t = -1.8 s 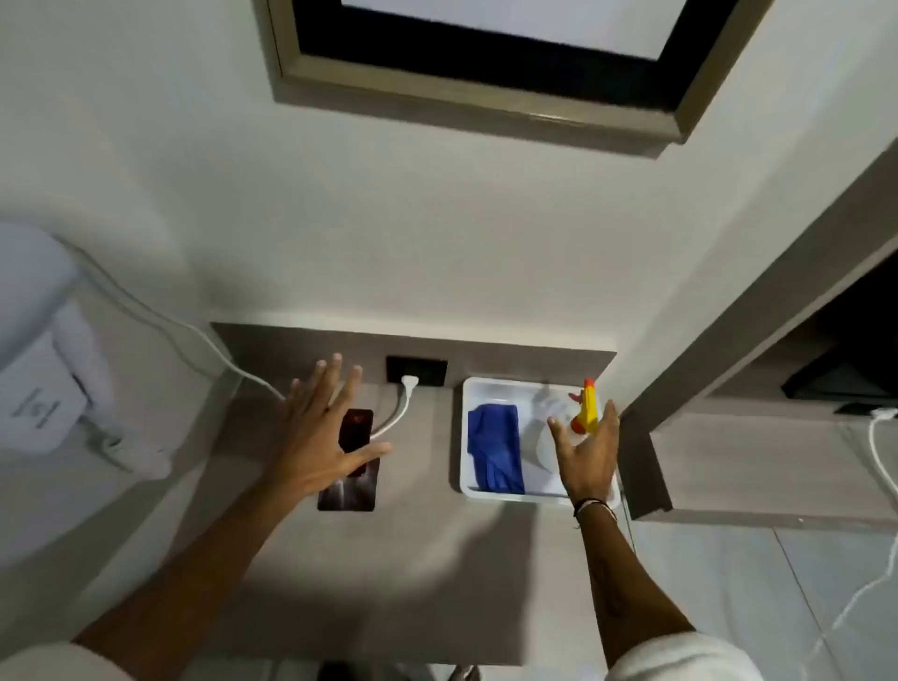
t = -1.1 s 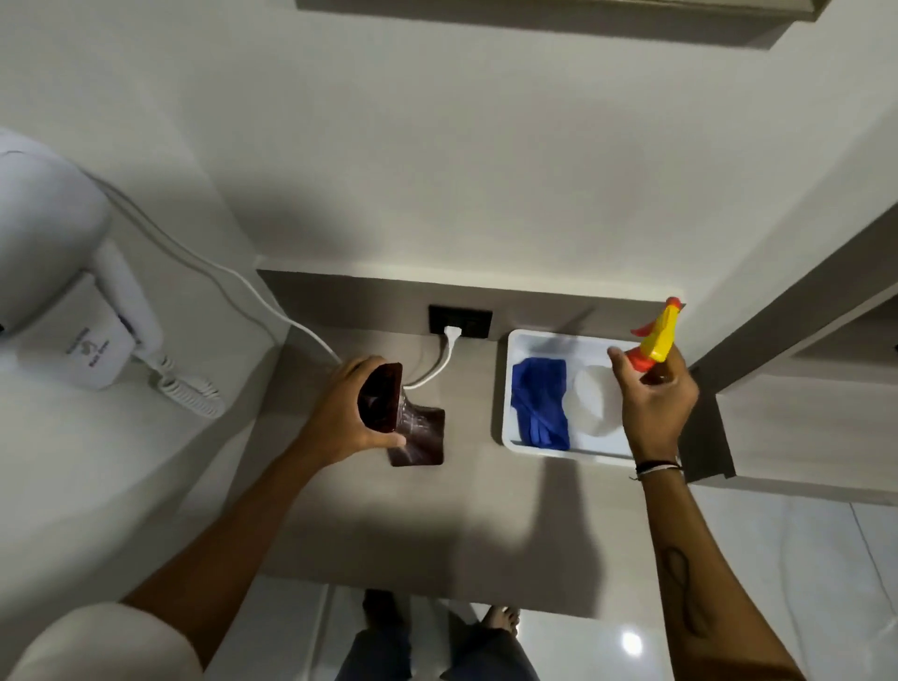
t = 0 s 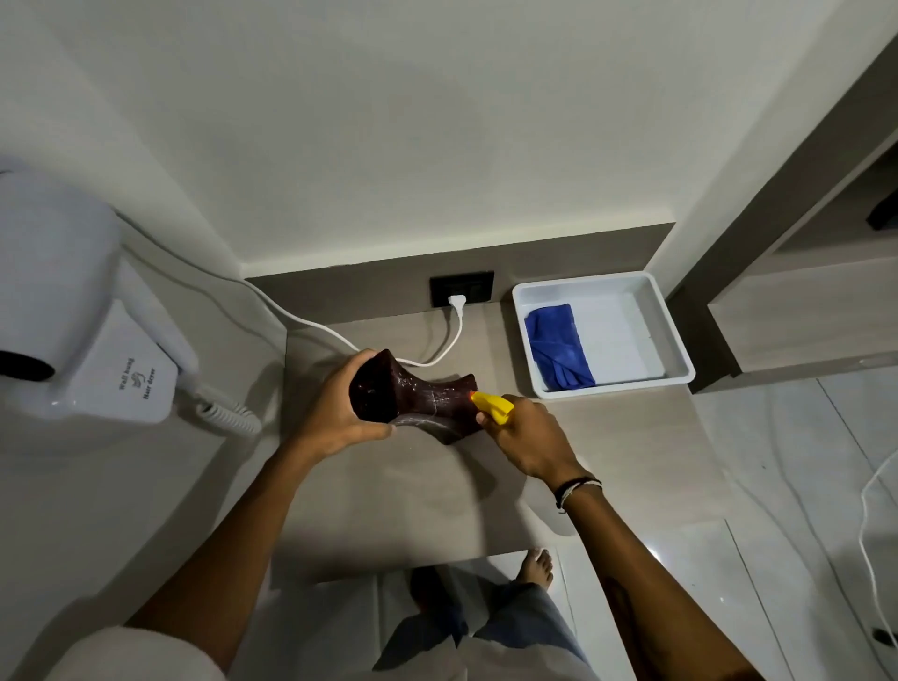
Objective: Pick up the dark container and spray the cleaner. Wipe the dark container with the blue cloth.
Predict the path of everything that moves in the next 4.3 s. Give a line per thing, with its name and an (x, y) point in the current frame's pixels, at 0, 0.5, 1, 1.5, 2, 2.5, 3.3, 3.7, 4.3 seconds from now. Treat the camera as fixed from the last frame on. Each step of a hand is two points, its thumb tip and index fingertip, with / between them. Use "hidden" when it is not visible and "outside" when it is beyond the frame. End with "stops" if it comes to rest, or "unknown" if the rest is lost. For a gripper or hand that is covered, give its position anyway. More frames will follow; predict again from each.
dark red vase: (413, 397) (413, 408) (418, 405) (416, 403) (423, 408) (422, 408) (451, 394) (458, 395) (459, 389)
spray bottle with yellow trigger: (530, 470) (533, 479) (549, 467) (514, 462) (551, 467) (530, 459) (637, 323) (631, 326) (631, 326)
blue cloth: (558, 347) (558, 347) (558, 347) (558, 347) (558, 347) (558, 347) (558, 347) (558, 347) (549, 326)
left hand: (395, 436)/(388, 357) (385, 388)/(371, 371) (396, 444)/(378, 378) (391, 387)/(374, 396) (410, 452)/(385, 372) (396, 392)/(375, 402) (459, 432)/(422, 356) (462, 436)/(431, 361) (465, 427)/(431, 350)
right hand: (476, 412)/(485, 412) (468, 430)/(455, 413) (490, 422)/(509, 425) (449, 425)/(458, 420) (488, 424)/(507, 429) (457, 437)/(460, 418) (634, 294)/(650, 274) (638, 289)/(676, 265) (540, 348)/(541, 312)

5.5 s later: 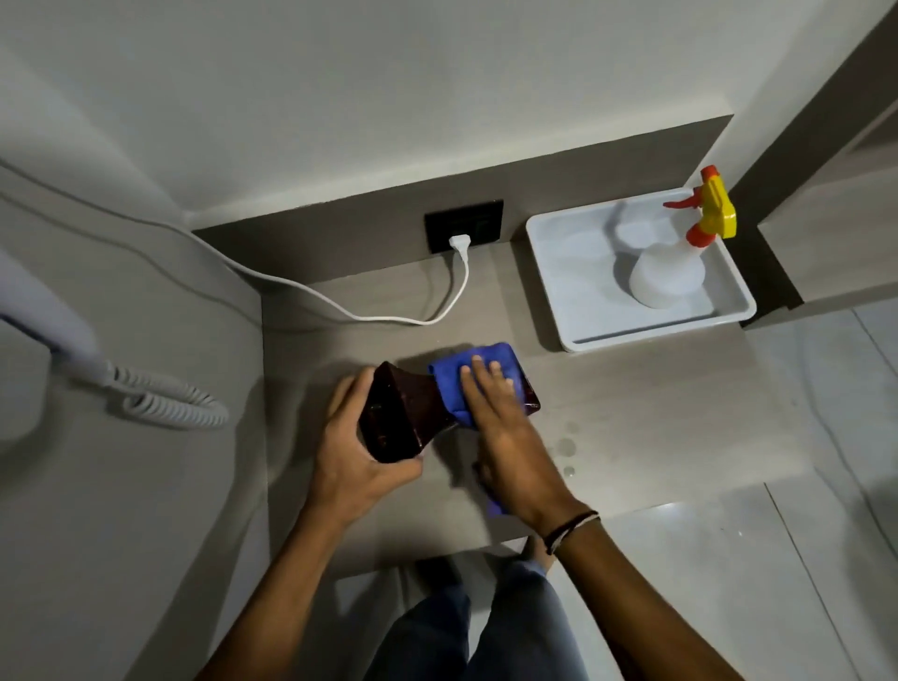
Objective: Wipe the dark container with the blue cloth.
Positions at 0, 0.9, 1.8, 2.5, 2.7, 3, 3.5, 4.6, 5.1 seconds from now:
dark red vase: (428, 403) (428, 392) (436, 381) (430, 380) (468, 381) (413, 383) (443, 390) (428, 388) (474, 390)
blue cloth: (474, 382) (454, 389) (483, 384) (491, 368) (396, 386) (452, 378) (530, 400) (459, 378) (399, 406)
left hand: (421, 459)/(380, 376) (430, 445)/(396, 353) (434, 432)/(399, 356) (417, 436)/(377, 351) (411, 437)/(379, 364) (414, 436)/(374, 349) (423, 390)/(360, 322) (430, 439)/(393, 356) (402, 450)/(372, 383)
right hand: (495, 438)/(474, 356) (474, 436)/(456, 357) (492, 410)/(482, 349) (495, 403)/(491, 340) (432, 435)/(395, 356) (458, 425)/(448, 342) (539, 403)/(519, 354) (466, 431)/(455, 348) (424, 476)/(397, 385)

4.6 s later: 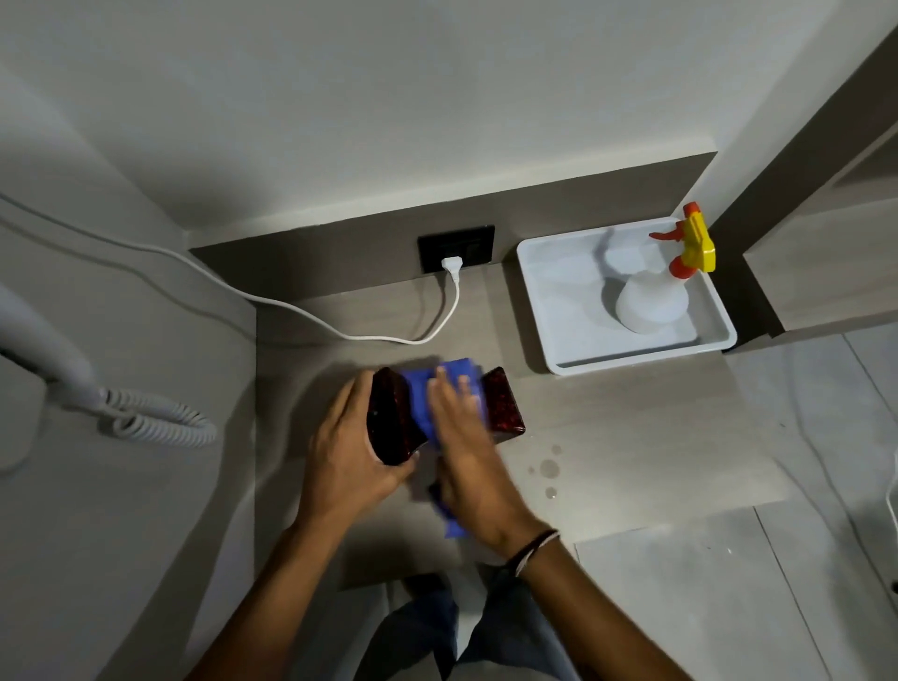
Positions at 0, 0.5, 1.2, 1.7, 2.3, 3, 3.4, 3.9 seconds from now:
dark red vase: (414, 411) (459, 413) (436, 402) (433, 403) (426, 400) (420, 401) (433, 389) (454, 373)
blue cloth: (443, 403) (383, 431) (520, 437) (511, 412) (481, 384) (463, 384) (555, 388) (563, 287)
left hand: (413, 461)/(381, 379) (386, 471)/(360, 404) (419, 445)/(380, 373) (436, 489)/(372, 344) (411, 451)/(371, 362) (401, 448)/(369, 366) (424, 428)/(398, 334) (454, 416)/(434, 321)
right hand: (449, 454)/(440, 374) (407, 499)/(382, 410) (539, 434)/(535, 372) (520, 405)/(502, 360) (481, 435)/(476, 358) (471, 443)/(449, 371) (581, 395)/(550, 334) (575, 309)/(558, 260)

